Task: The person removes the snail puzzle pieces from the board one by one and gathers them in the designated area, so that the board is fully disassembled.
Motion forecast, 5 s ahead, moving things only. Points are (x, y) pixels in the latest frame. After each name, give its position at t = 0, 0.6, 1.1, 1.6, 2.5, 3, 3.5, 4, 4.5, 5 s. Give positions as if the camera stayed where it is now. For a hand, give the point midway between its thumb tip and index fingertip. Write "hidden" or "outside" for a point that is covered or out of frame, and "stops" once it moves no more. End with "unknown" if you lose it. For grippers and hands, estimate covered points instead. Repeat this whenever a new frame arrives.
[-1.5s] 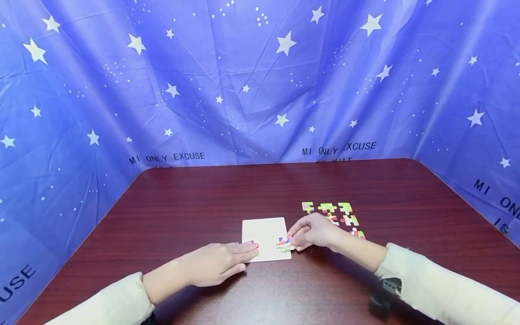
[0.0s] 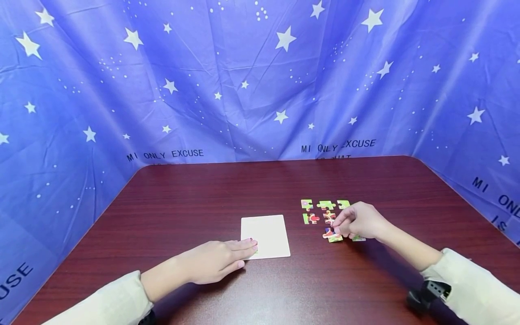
left hand: (254, 257) (254, 258) (254, 258) (254, 257) (255, 258) (254, 257) (252, 250) (247, 236) (248, 236) unknown
right hand: (340, 233) (343, 232) (343, 232) (334, 229) (273, 242) (264, 251) (264, 251) (264, 251) (264, 251) (261, 248)

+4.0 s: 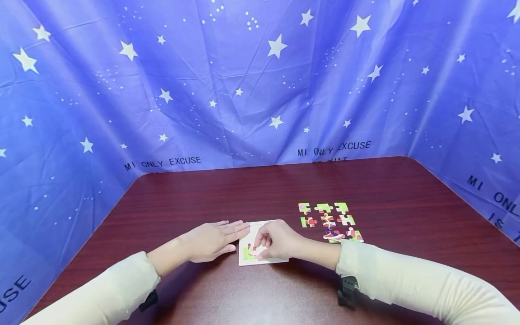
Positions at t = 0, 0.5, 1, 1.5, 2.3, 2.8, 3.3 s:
lime green corner puzzle piece: (250, 253) (250, 253) (249, 252) (248, 252) (249, 252) (269, 245) (301, 232)
right hand: (262, 256) (262, 256) (259, 253) (255, 252) (254, 252) (272, 242) (303, 231)

